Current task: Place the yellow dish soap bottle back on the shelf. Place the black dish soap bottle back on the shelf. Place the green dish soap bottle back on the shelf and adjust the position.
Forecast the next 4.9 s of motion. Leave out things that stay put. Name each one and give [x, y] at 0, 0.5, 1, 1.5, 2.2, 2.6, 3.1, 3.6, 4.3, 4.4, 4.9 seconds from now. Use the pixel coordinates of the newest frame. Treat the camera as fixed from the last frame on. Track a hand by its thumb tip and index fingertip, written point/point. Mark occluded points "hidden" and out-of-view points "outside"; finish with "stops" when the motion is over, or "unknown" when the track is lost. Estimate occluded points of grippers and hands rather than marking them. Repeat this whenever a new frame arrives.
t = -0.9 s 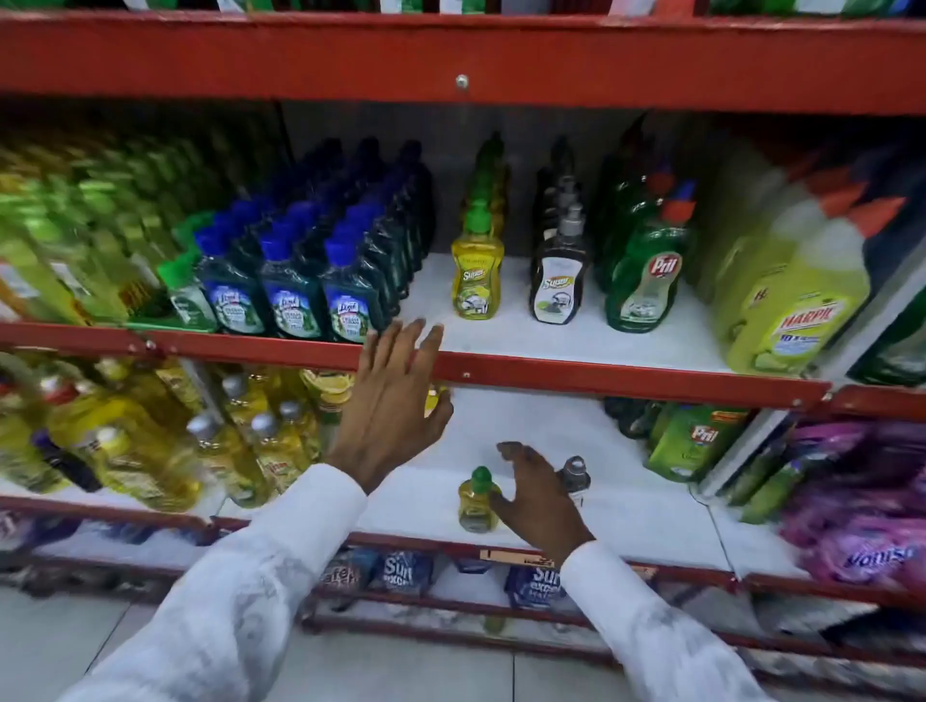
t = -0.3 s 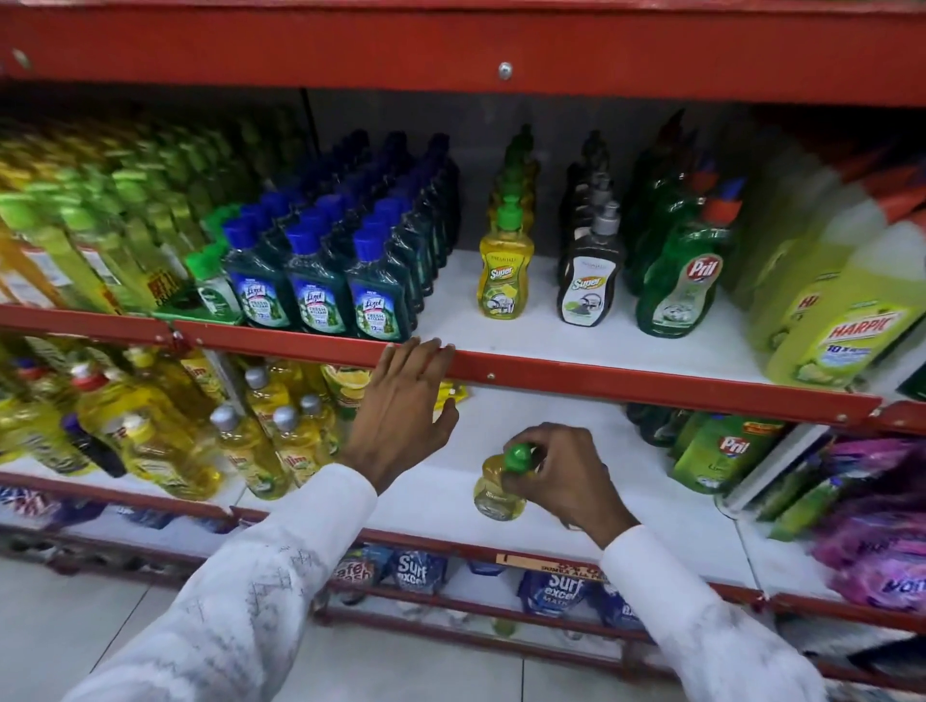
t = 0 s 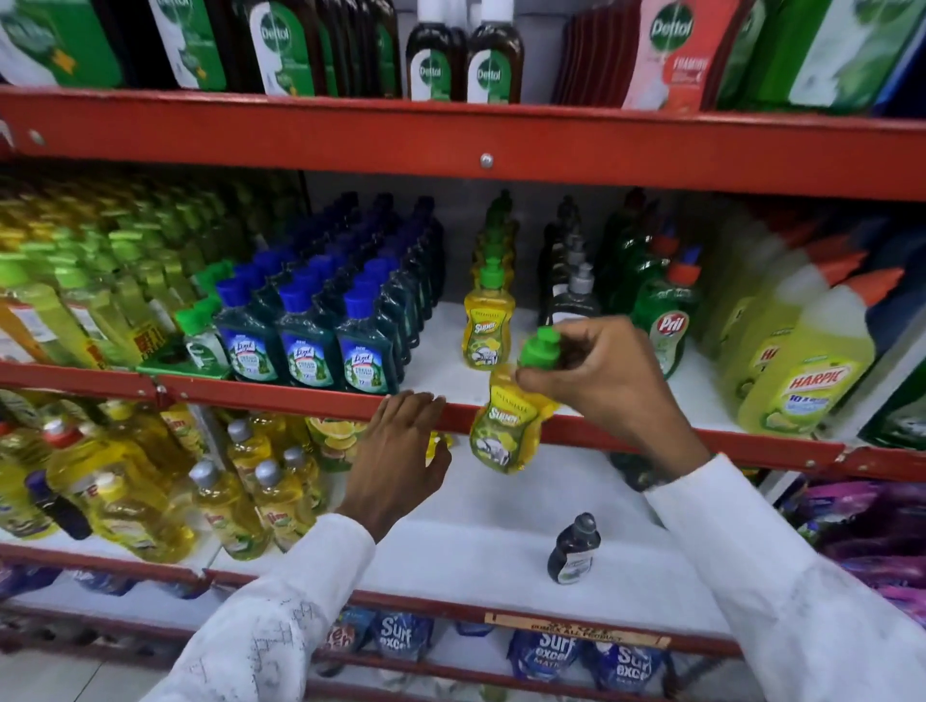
yellow dish soap bottle with green cap: [512, 414] [478, 355] stops
black dish soap bottle with grey cap: [574, 551] [574, 551] [574, 551] [583, 548] [633, 415] [575, 360] [564, 357] stops
green Pril dish soap bottle: [904, 412] [904, 412] [904, 412] [904, 412] [904, 412] [904, 412] [904, 412] [904, 412] outside outside [713, 358]
left hand: [440, 449]/[437, 404] [437, 453]/[439, 400] [487, 454]/[484, 406] [531, 460]/[530, 409] [534, 461]/[532, 412] [535, 463]/[535, 410] [570, 470]/[567, 415] [650, 474]/[650, 423] [653, 474]/[648, 423] [649, 477]/[650, 423] [649, 482]/[657, 423]
right hand: [512, 376]/[523, 358] [463, 322]/[481, 291] [495, 339]/[507, 295] [594, 552]/[582, 513] [637, 378]/[651, 362] [566, 327]/[588, 320] [591, 330]/[610, 297] outside outside outside [710, 360]/[738, 341]

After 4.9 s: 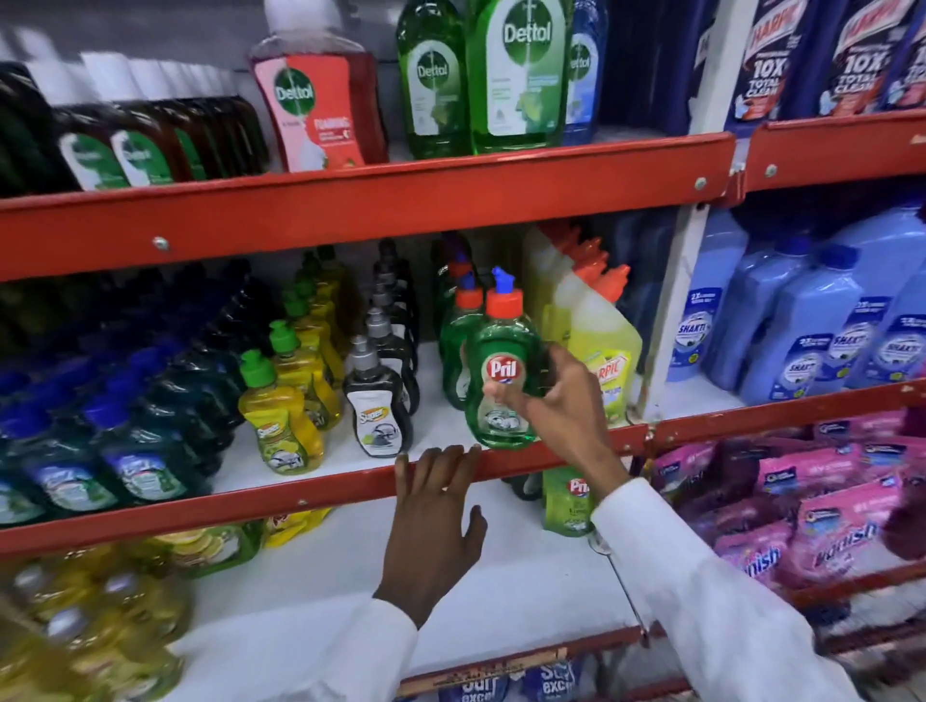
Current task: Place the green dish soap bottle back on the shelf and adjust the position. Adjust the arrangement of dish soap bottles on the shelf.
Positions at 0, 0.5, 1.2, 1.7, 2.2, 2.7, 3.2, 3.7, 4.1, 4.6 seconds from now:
green Pril dish soap bottle: [503, 376] [484, 385] stops
left hand: [477, 513]/[476, 450] [467, 459]/[449, 418] [475, 432]/[456, 394] [473, 431]/[456, 394] [470, 431]/[453, 392] [399, 441]/[396, 426] [372, 438]/[368, 413] [386, 438]/[375, 408] [251, 465]/[241, 454] [273, 460]/[272, 430]
right hand: [485, 385]/[518, 356] [471, 401]/[493, 369] [496, 427]/[499, 383] [498, 427]/[500, 382] [494, 423]/[498, 377] [501, 415]/[522, 389] [404, 437]/[403, 403] [418, 434]/[410, 401] [362, 441]/[355, 433] [309, 456]/[314, 427]

